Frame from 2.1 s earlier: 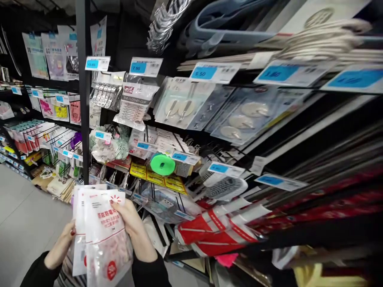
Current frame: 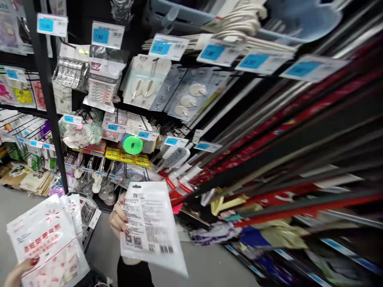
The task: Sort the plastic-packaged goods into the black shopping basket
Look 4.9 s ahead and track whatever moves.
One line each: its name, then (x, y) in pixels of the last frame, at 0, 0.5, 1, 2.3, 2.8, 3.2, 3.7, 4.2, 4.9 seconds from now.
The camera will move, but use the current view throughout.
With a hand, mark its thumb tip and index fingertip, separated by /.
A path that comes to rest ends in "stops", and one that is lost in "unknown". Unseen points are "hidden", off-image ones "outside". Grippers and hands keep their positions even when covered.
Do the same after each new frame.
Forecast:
stack of white and red mothproof tablet packets: (49, 246) (46, 248) (43, 250) (41, 248) (48, 248) (53, 249) (61, 249) (58, 249) (48, 247)
white and red mothproof tablet packet: (150, 225) (137, 224) (115, 209) hidden hidden hidden hidden hidden hidden
white and red mothproof tablet packet: hidden hidden hidden (88, 228) (137, 217) (114, 215) (93, 220) hidden hidden
white and red mothproof tablet packet: hidden hidden hidden hidden hidden hidden hidden (56, 251) (85, 228)
right hand: (130, 199)/(119, 202) (142, 210)/(115, 205) (130, 195)/(126, 197) (101, 209)/(98, 202) (120, 204)/(121, 209) (123, 201)/(121, 201) (88, 223)/(85, 218) (70, 243)/(75, 229) (100, 216)/(101, 210)

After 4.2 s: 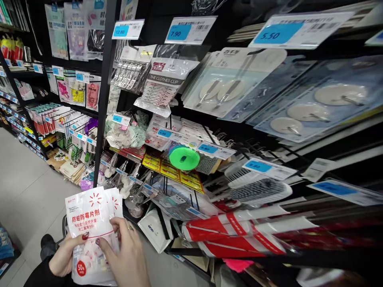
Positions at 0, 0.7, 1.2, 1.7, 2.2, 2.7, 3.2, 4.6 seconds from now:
stack of white and red mothproof tablet packets: (93, 235) (82, 229) (87, 231) (92, 232) (97, 234) (100, 238) (98, 236) (88, 234)
white and red mothproof tablet packet: (91, 236) (121, 228) (198, 257) (157, 240) (127, 227) hidden hidden hidden
white and red mothproof tablet packet: hidden hidden hidden hidden hidden hidden (97, 238) (150, 224)
left hand: (88, 235)/(89, 215) (84, 224)/(79, 214) unknown
right hand: (106, 235)/(112, 225) (140, 224)/(140, 218) (173, 232)/(169, 229) unknown

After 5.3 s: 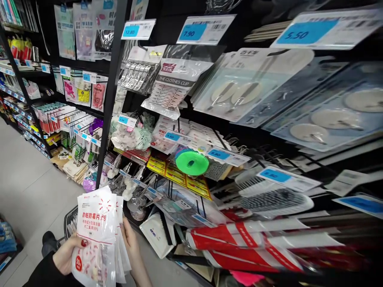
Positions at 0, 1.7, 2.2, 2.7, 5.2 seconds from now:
stack of white and red mothproof tablet packets: (99, 237) hidden (60, 228) (48, 228) (33, 230)
right hand: (119, 222)/(112, 217) (133, 217)/(129, 219) unknown

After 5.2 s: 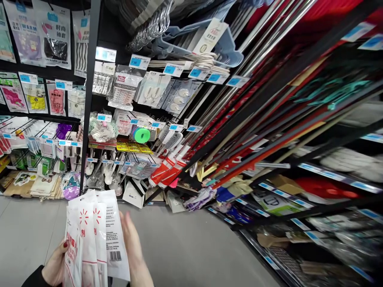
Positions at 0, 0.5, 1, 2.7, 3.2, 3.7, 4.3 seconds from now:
stack of white and red mothproof tablet packets: (93, 241) (91, 251) (89, 245) (88, 241) (90, 239) (87, 244) (87, 239)
left hand: (70, 242)/(72, 237) (79, 241)/(79, 236) (77, 231)/(80, 221) (71, 232)/(74, 223) (67, 230)/(80, 233) (75, 229)/(80, 228) (82, 232)/(83, 226)
right hand: (119, 218)/(108, 218) (122, 230)/(111, 214) (102, 240)/(100, 234) unknown

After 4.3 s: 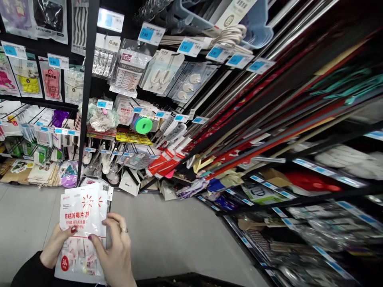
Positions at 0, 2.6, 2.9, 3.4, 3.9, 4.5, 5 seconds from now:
stack of white and red mothproof tablet packets: (83, 233) (83, 232) (80, 234) (79, 224) (69, 218) (76, 220) (81, 225)
white and red mothproof tablet packet: hidden hidden hidden (80, 226) (104, 213) (158, 224) hidden
left hand: (78, 226)/(80, 219) (65, 226)/(68, 227) (74, 226)/(75, 223) (75, 219)/(75, 217) (70, 215)/(73, 209) (65, 211)/(58, 193) (72, 222)/(73, 223)

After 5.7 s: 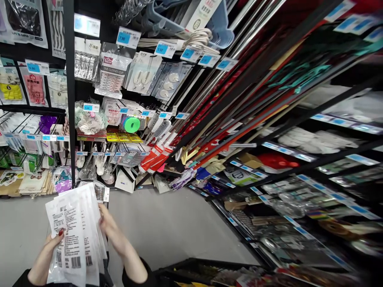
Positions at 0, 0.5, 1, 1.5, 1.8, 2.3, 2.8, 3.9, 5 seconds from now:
stack of white and red mothproof tablet packets: (75, 234) (82, 238) (108, 217) (87, 175) (62, 159) (43, 163) (38, 166) (39, 161) (35, 163)
white and red mothproof tablet packet: hidden hidden hidden hidden (81, 166) (70, 187) (53, 171) hidden hidden
left hand: (67, 230)/(67, 222) (75, 239)/(75, 228) (96, 212)/(94, 207) (80, 174)/(83, 169) (62, 155)/(65, 154) (42, 156)/(49, 153) (39, 159)/(44, 157) (39, 154)/(47, 155) (32, 154)/(44, 153)
right hand: (96, 214)/(91, 205) (89, 237)/(92, 213) (116, 204)/(114, 198) (100, 170)/(99, 171) (89, 167)/(88, 170) (77, 194)/(78, 197) (58, 167)/(56, 171) (40, 159)/(41, 167) (46, 162)/(52, 161)

